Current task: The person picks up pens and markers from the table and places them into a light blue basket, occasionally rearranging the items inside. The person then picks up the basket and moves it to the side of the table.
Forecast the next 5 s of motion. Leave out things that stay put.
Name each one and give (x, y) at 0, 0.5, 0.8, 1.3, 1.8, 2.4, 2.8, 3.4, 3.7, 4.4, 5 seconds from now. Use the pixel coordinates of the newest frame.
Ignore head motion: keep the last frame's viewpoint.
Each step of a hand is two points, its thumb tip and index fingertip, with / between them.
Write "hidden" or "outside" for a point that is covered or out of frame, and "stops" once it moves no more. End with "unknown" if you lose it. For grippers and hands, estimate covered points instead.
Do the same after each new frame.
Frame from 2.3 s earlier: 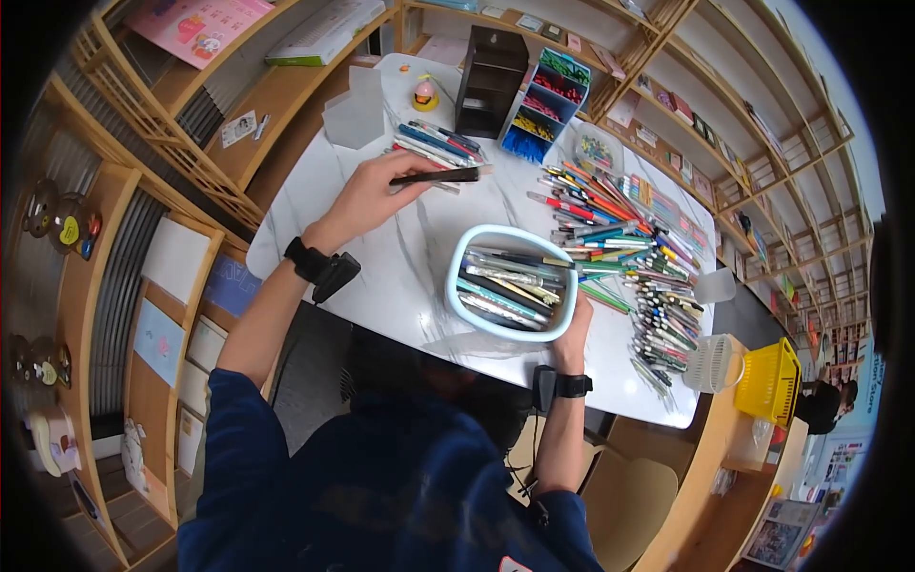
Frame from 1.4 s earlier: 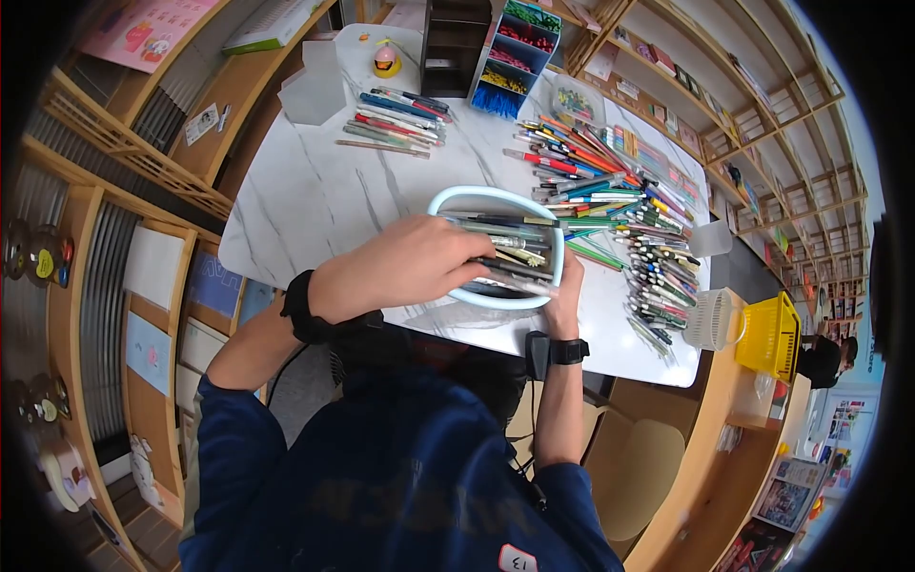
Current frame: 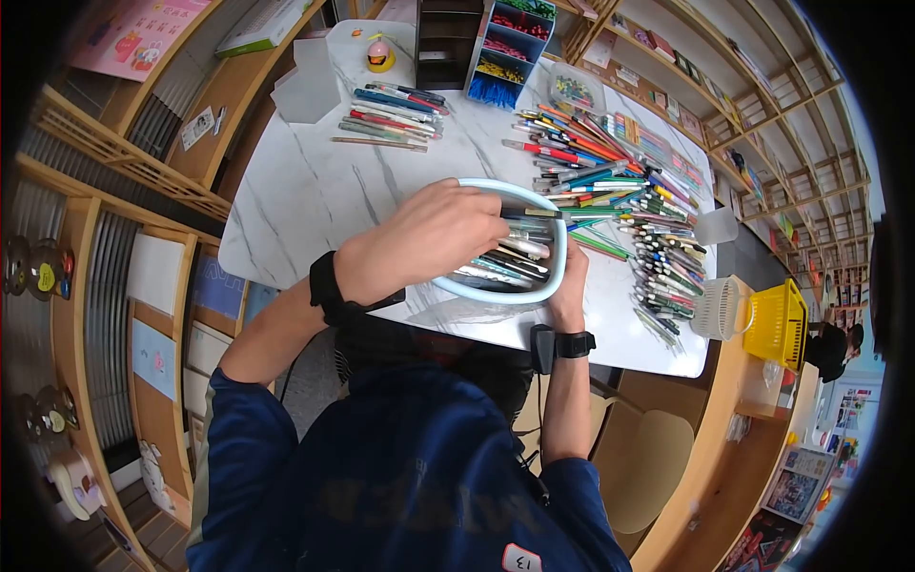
thin brown pen: (379, 143) (379, 143) (379, 143) (379, 143) (389, 153) (451, 179) (525, 220) (525, 205) (531, 212) (519, 219) (489, 214)
left hand: (492, 246)/(496, 235) (498, 256)/(510, 242) (497, 260)/(510, 238) (364, 169)/(367, 141) (359, 159)/(360, 140) (387, 186)/(392, 171) (473, 220)/(477, 207) (488, 207)/(493, 194) (498, 211)/(499, 201) (499, 221)/(500, 207) (396, 141)/(401, 127)

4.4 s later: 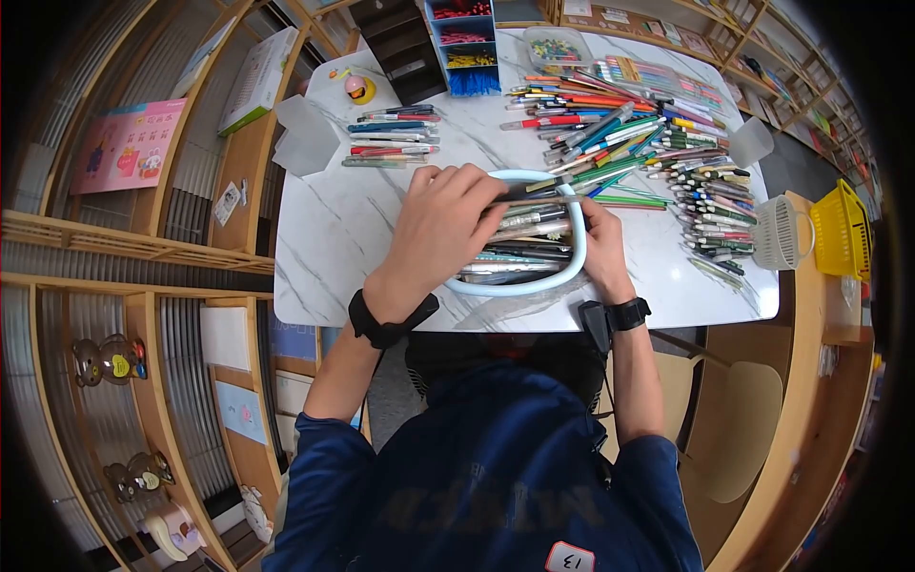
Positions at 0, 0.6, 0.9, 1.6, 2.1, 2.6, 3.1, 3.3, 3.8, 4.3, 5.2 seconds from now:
thin brown pen: (529, 202) (504, 204) (504, 204) (504, 204) (504, 204) (504, 204) (504, 204) (504, 204) (504, 204) (504, 204) hidden
gray-green pen: (385, 163) (385, 163) (387, 170) (472, 164) (502, 193) (498, 195) (498, 195) (498, 195) (498, 195) (498, 195) hidden
orange-red pen with clear cap: (395, 150) (395, 150) (395, 150) (395, 150) (395, 150) (395, 150) (395, 150) (393, 158) (397, 171) (453, 138) (495, 190)
left hand: (500, 212)/(496, 197) (390, 165)/(390, 151) (382, 185)/(381, 167) (465, 180)/(462, 153) (496, 204)/(495, 185) (446, 172)/(450, 166) (382, 181)/(384, 155) (385, 176)/(387, 148) (390, 174)/(387, 163) (452, 170)/(450, 147) (488, 198)/(488, 191)

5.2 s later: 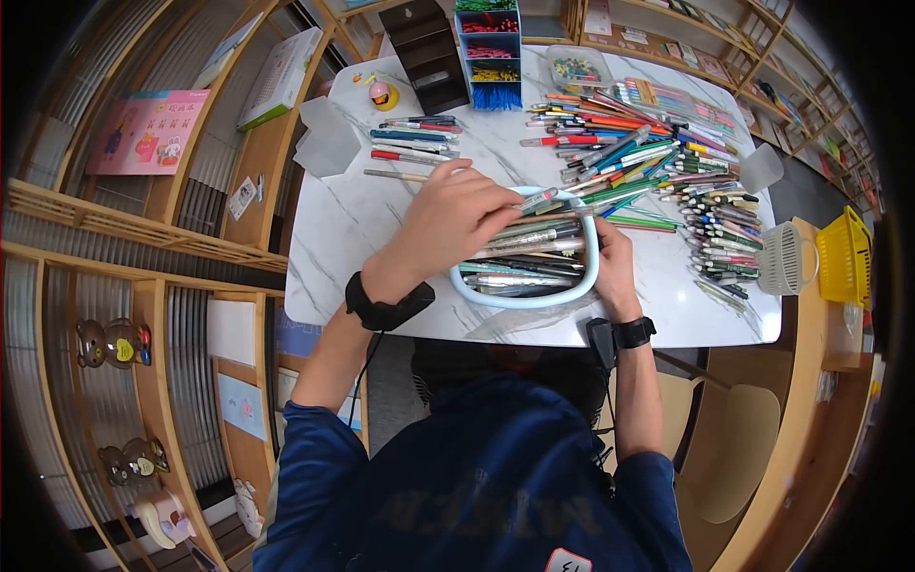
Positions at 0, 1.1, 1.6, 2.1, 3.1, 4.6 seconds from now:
beige pen: (399, 176) (482, 170) (533, 206) stops
red and gray pen: (407, 157) (407, 157) (407, 157) (407, 157) (412, 181) (534, 223)
left hand: (509, 212)/(510, 206) (468, 191)/(470, 169) (530, 214)/(533, 197) (517, 226)/(512, 216) (411, 190)/(414, 175) (522, 228)/(519, 211)

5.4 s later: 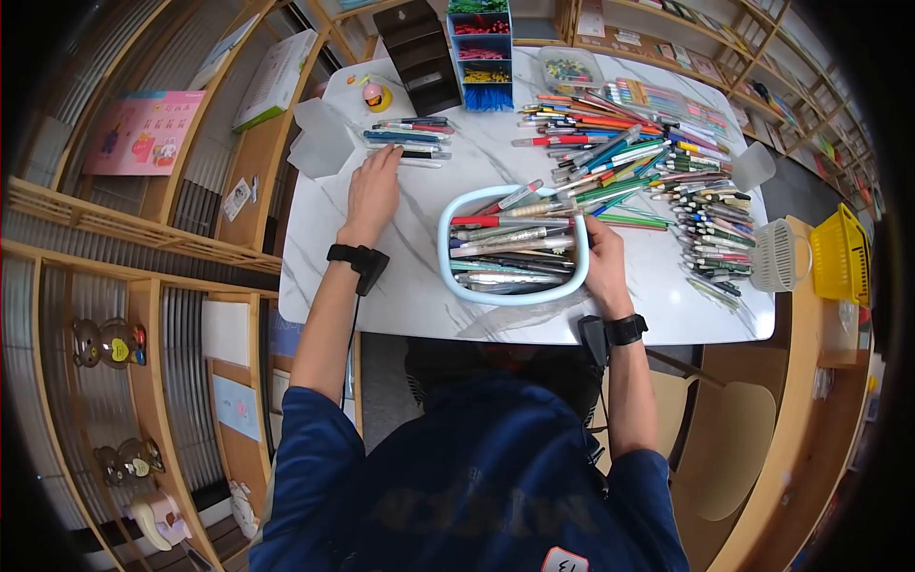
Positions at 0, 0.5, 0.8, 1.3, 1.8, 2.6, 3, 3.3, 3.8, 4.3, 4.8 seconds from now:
black marker with clear cap: (417, 154) (419, 175) (419, 173) (413, 181) (424, 179) (588, 150) (601, 172) hidden hidden hidden hidden
slim white pen: (412, 163) (411, 180) (406, 183) (395, 177) (407, 167) (398, 175) (394, 179) (391, 182) (423, 184) (509, 254) (519, 253)
left hand: (394, 175)/(398, 147) (397, 186)/(398, 171) (394, 193)/(397, 181) (388, 184)/(383, 171) (415, 190)/(410, 183) (588, 157)/(574, 144) (487, 105)/(488, 98) (374, 201)/(373, 186) (387, 193)/(391, 175) (468, 259)/(472, 247) (486, 263)/(487, 253)

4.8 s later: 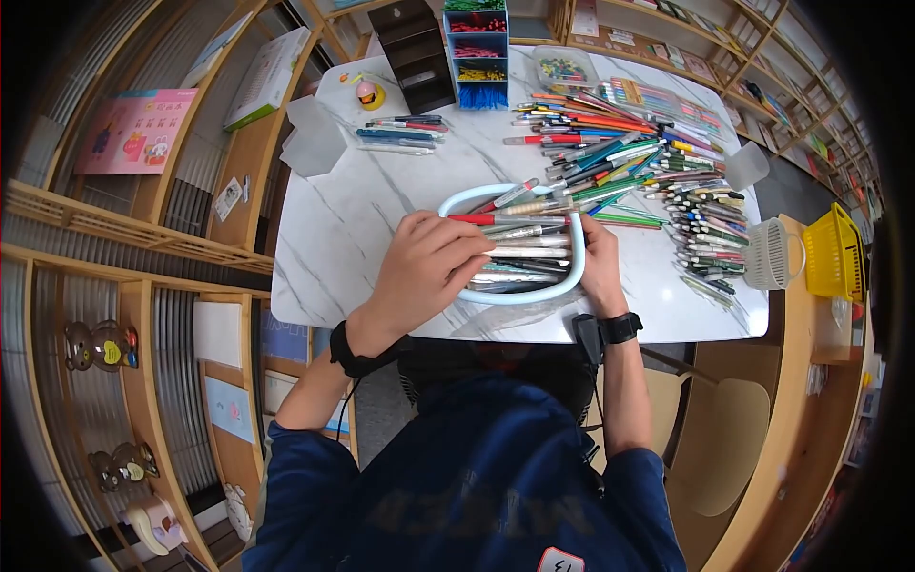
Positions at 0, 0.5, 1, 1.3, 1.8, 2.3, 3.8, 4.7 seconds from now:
teal pen: (396, 140) (396, 140) (396, 140) (411, 143) (490, 175) (533, 273) (515, 275) (515, 275)
white and gray pen: hidden hidden hidden hidden (417, 135) (417, 135) (417, 135) (470, 154)
left hand: (482, 262)/(483, 252) (480, 254)/(482, 250) (397, 145)/(400, 122) (397, 149)/(401, 136) (476, 188)/(479, 157) (519, 279)/(519, 265) (402, 161)/(402, 138) (467, 171)/(461, 139)

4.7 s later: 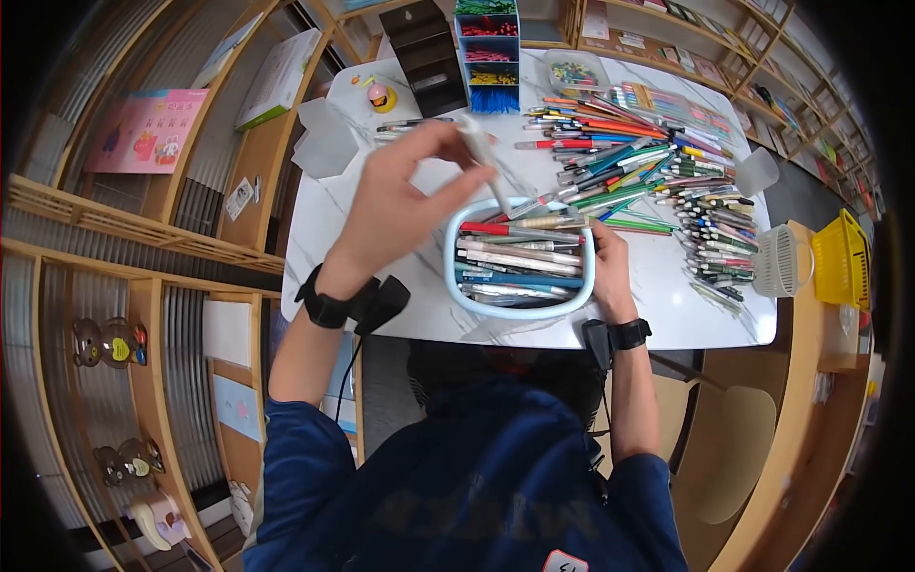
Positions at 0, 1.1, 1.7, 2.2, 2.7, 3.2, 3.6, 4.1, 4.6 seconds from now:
white and gray pen: (483, 162) (539, 233) stops
pale lavender pen: (425, 153) (425, 153) (425, 153) (442, 145) (528, 248) (530, 259) (528, 266) (516, 270) (516, 270)
left hand: (480, 177)/(474, 145) (522, 227)/(521, 221) (413, 165)/(413, 150) (437, 168)/(435, 150) (512, 261)/(515, 238) (517, 272)/(521, 250) (517, 279)/(518, 253) (451, 188)/(450, 174) (413, 160)/(414, 139)

